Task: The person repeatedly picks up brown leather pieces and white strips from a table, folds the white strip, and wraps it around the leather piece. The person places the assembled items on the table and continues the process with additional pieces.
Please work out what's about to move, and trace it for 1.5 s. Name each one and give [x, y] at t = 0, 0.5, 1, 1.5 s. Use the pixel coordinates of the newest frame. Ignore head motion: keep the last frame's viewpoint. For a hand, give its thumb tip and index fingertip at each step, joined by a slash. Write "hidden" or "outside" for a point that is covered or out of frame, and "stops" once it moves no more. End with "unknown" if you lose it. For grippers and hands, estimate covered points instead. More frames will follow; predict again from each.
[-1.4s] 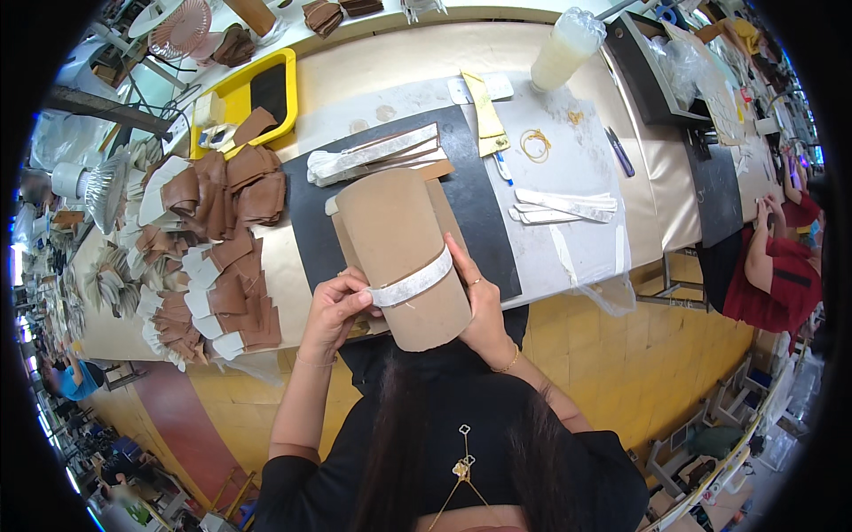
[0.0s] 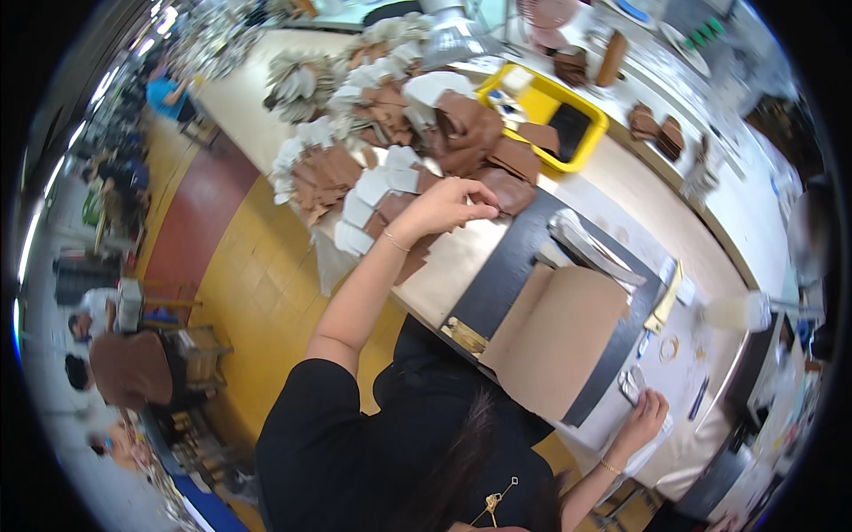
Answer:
brown leather piece with white end: hidden [336, 146] [331, 145] [321, 134]
narrow white-grey strip: hidden [644, 390] [653, 392] [659, 402]
left hand: [493, 215]/[491, 207] [325, 131]/[317, 126] [323, 133]/[322, 131] [293, 114]/[290, 115]
right hand: [646, 397]/[651, 392] [649, 403]/[651, 401] [655, 398]/[659, 400] [664, 399]/[666, 399]

